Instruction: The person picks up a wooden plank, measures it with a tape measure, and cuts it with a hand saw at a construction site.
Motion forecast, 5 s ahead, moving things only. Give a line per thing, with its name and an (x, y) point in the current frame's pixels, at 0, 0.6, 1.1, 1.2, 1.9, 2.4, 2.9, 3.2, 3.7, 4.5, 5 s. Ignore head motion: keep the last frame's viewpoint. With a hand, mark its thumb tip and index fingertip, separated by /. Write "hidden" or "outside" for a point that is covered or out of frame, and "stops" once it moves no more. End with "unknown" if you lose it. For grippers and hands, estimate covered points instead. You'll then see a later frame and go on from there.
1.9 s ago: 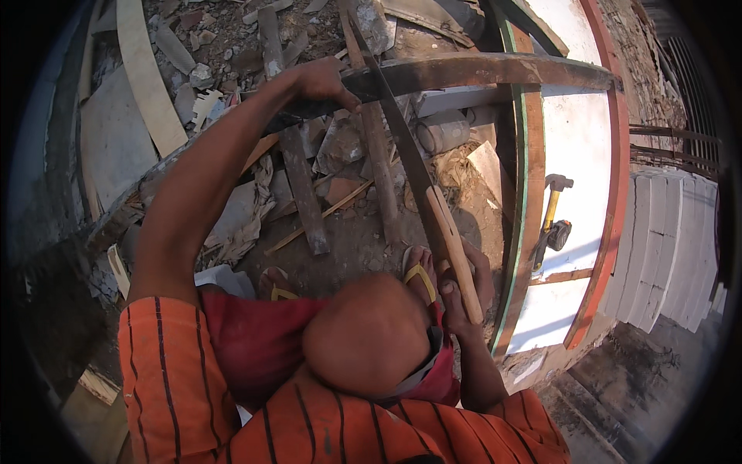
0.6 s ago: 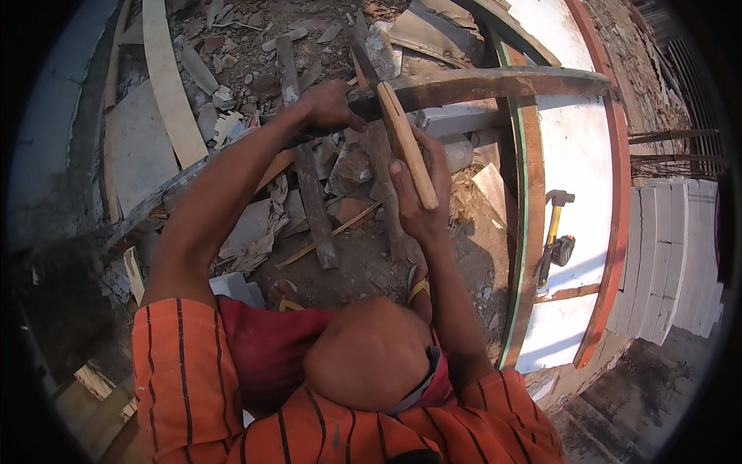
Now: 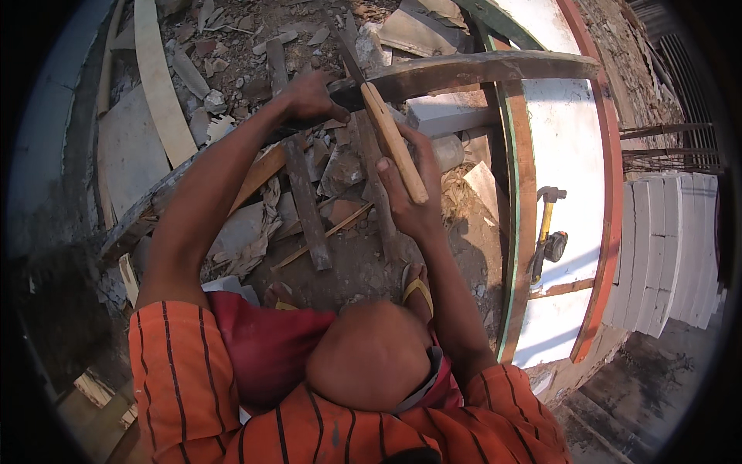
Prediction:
hand saw with wooden handle: (364, 86) (366, 103) (412, 199) (423, 215) (416, 202) (422, 214) (383, 122) (396, 182) (396, 182) (600, 213) (602, 256)
short brown wooden plank: (487, 67) (488, 74) (458, 8) (461, 11) (480, 51) (473, 37) (486, 50) (471, 48) (481, 59) (496, 97) (530, 111)
long dark wooden plank: (180, 176) (177, 185) (165, 158) (157, 173) (165, 184) (172, 166) (168, 179) (165, 183) (164, 173) (172, 138) (215, 130)
left hand: (344, 120)/(335, 100) (345, 123)/(332, 97) (318, 71)/(303, 51) (317, 76)/(309, 55) (342, 112)/(330, 87) (327, 91)/(313, 69) (337, 103)/(321, 74) (330, 108)/(313, 82) (327, 97)/(311, 76) (291, 39)/(283, 13) (439, 112)/(457, 73)
right hand: (391, 177)/(410, 142) (396, 200)/(416, 160) (440, 306)/(463, 266) (449, 322)/(472, 277) (437, 297)/(456, 254) (442, 305)/(460, 268) (413, 226)/(434, 184) (419, 269)/(437, 228) (420, 271)/(437, 233) (572, 305)/(586, 285) (558, 302)/(572, 288)

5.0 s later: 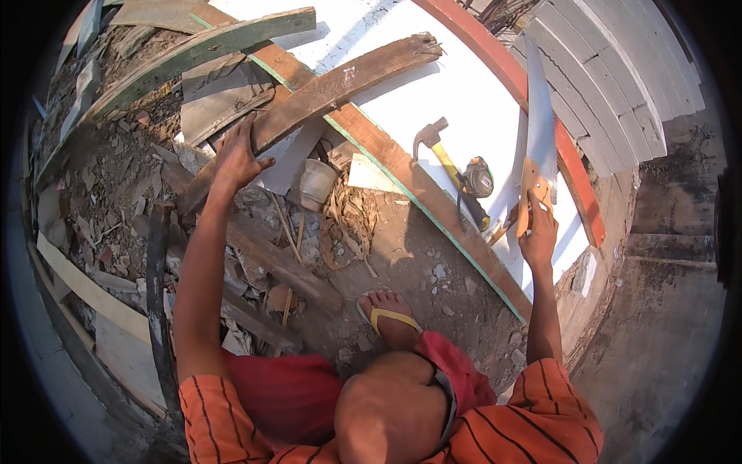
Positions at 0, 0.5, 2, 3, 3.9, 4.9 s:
hand saw with wooden handle: (539, 142) (523, 157) stops
claw hammer with yellow and black handle: (449, 166) (450, 166) (383, 236) (323, 246) (287, 168) (253, 243)
short brown wooden plank: (307, 102) (200, 149) (189, 256) (197, 276) (196, 292) (187, 318)
left hand: (269, 161)/(253, 115) (227, 147)/(223, 127) (217, 244)/(199, 226) (231, 266)/(217, 242) (225, 264)/(218, 256) (232, 264)/(219, 246)
right hand: (528, 219)/(532, 196) (482, 218)/(490, 205) (388, 273)/(387, 269) (360, 281)/(357, 270) (311, 211)/(316, 208) (289, 284)/(296, 270)

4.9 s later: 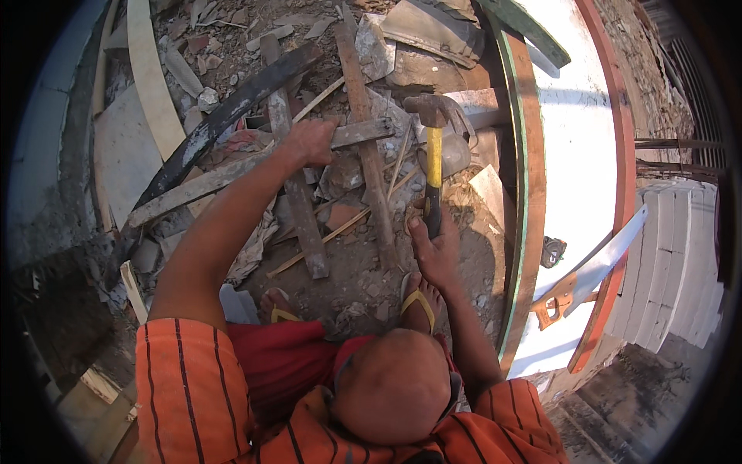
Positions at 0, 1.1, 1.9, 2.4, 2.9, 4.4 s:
claw hammer with yellow and black handle: (434, 162) (420, 169) (627, 111) (452, 131) (409, 165) (674, 291)
left hand: (330, 154)/(330, 128) (325, 151)/(327, 139) (320, 153)/(321, 141) stops
right hand: (412, 219)/(419, 212) (425, 187)/(407, 202) (565, 146)/(541, 136) (436, 173)/(429, 187) (402, 201)/(401, 211) (603, 171)/(576, 172)

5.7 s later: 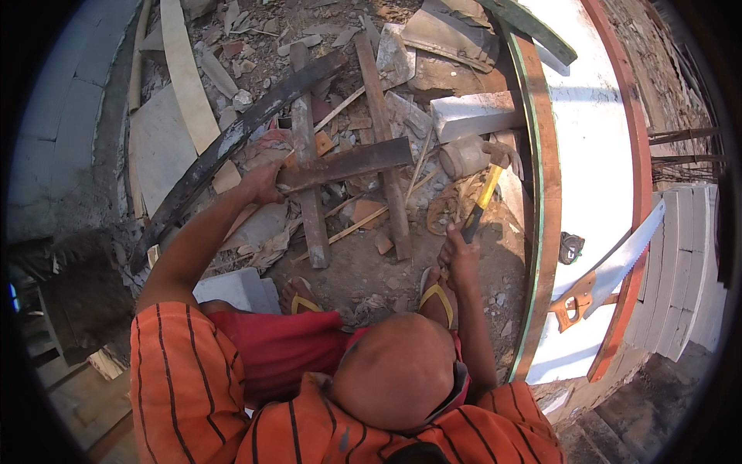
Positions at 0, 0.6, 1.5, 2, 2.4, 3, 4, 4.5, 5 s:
claw hammer with yellow and black handle: (487, 191) (448, 178) (483, 189) (478, 188) (483, 192) (471, 191) (421, 171) (413, 173) (537, 179)
short brown wooden plank: (296, 176) (312, 162) (288, 110) (256, 133) (283, 124) (289, 143) stops
left hand: (283, 204)/(282, 167) (300, 181)/(304, 149) (307, 100)/(284, 74) (226, 92)/(221, 104) (288, 153)/(293, 111) (326, 159)/(331, 122) (314, 150)/(324, 127) (312, 143)/(321, 127) (322, 165)/(326, 121)
right hand: (450, 225)/(455, 236) (424, 231)/(430, 234) (448, 216)/(454, 230) (445, 224)/(448, 232) (449, 229)/(453, 241) (450, 225)/(447, 224) (415, 186)/(406, 203) (413, 198)/(407, 215) (510, 200)/(496, 204)

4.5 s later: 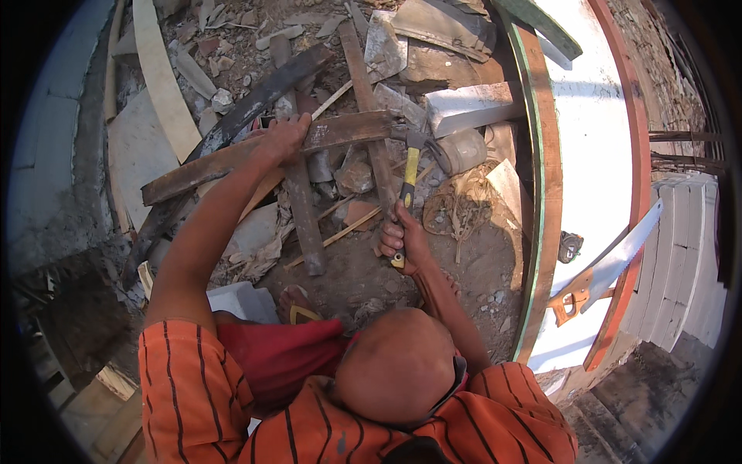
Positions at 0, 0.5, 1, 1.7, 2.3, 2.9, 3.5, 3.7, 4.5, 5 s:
claw hammer with yellow and black handle: (409, 176) (540, 185) (523, 189) (517, 179) (422, 185) (398, 179) (385, 185) (490, 169) (426, 177) (532, 169)
short brown wooden plank: (269, 145) (268, 150) (248, 88) (307, 172) (306, 173) (300, 165) (301, 156) (301, 163) stops
left hand: (298, 145)/(307, 127) (310, 170)/(312, 120) (285, 9)/outside (320, 186)/(314, 140) (319, 188)/(315, 146) (314, 178)/(308, 141) (317, 175)/(308, 138) (318, 178)/(308, 143) (320, 175)/(311, 141) (320, 173)/(311, 137)
right hand: (410, 204)/(404, 222) (511, 206)/(497, 210) (491, 219)/(479, 219) (495, 223)/(486, 202) (410, 224)/(415, 215) (400, 208)/(393, 215) (389, 208)/(379, 217) (479, 192)/(464, 191) (432, 202)/(439, 190) (500, 211)/(480, 192)

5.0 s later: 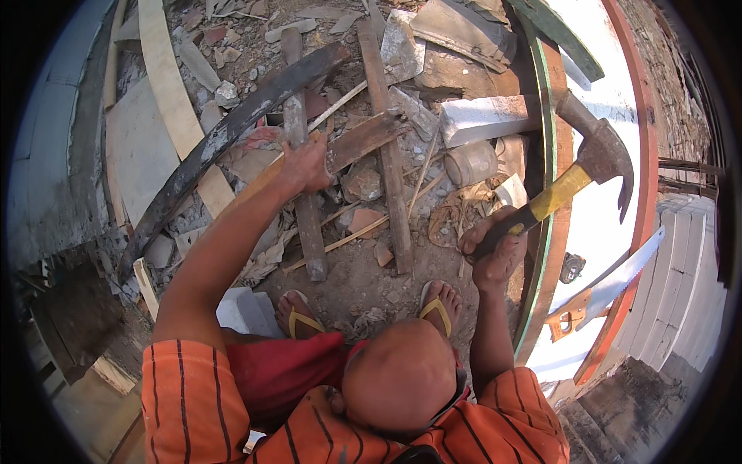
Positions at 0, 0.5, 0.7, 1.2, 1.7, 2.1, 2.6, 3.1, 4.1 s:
claw hammer with yellow and black handle: (552, 197) (454, 176) (525, 178) (583, 216) (438, 176) (414, 182) (402, 182) (412, 191) (519, 191)
left hand: (327, 176)/(319, 137) (326, 177)/(315, 137) (319, 179)/(317, 145) (326, 182)/(324, 140) (328, 183)/(328, 152) (332, 183)/(330, 151) (335, 182)/(328, 153) (334, 177)/(322, 149) unknown
right hand: (517, 239)/(495, 213) (451, 209)/(430, 210) (513, 210)/(491, 210) (547, 244)/(530, 218) (436, 208)/(416, 213) (439, 205)/(421, 210) (411, 215)/(397, 227) (434, 210)/(420, 219) (474, 241)/(482, 225)

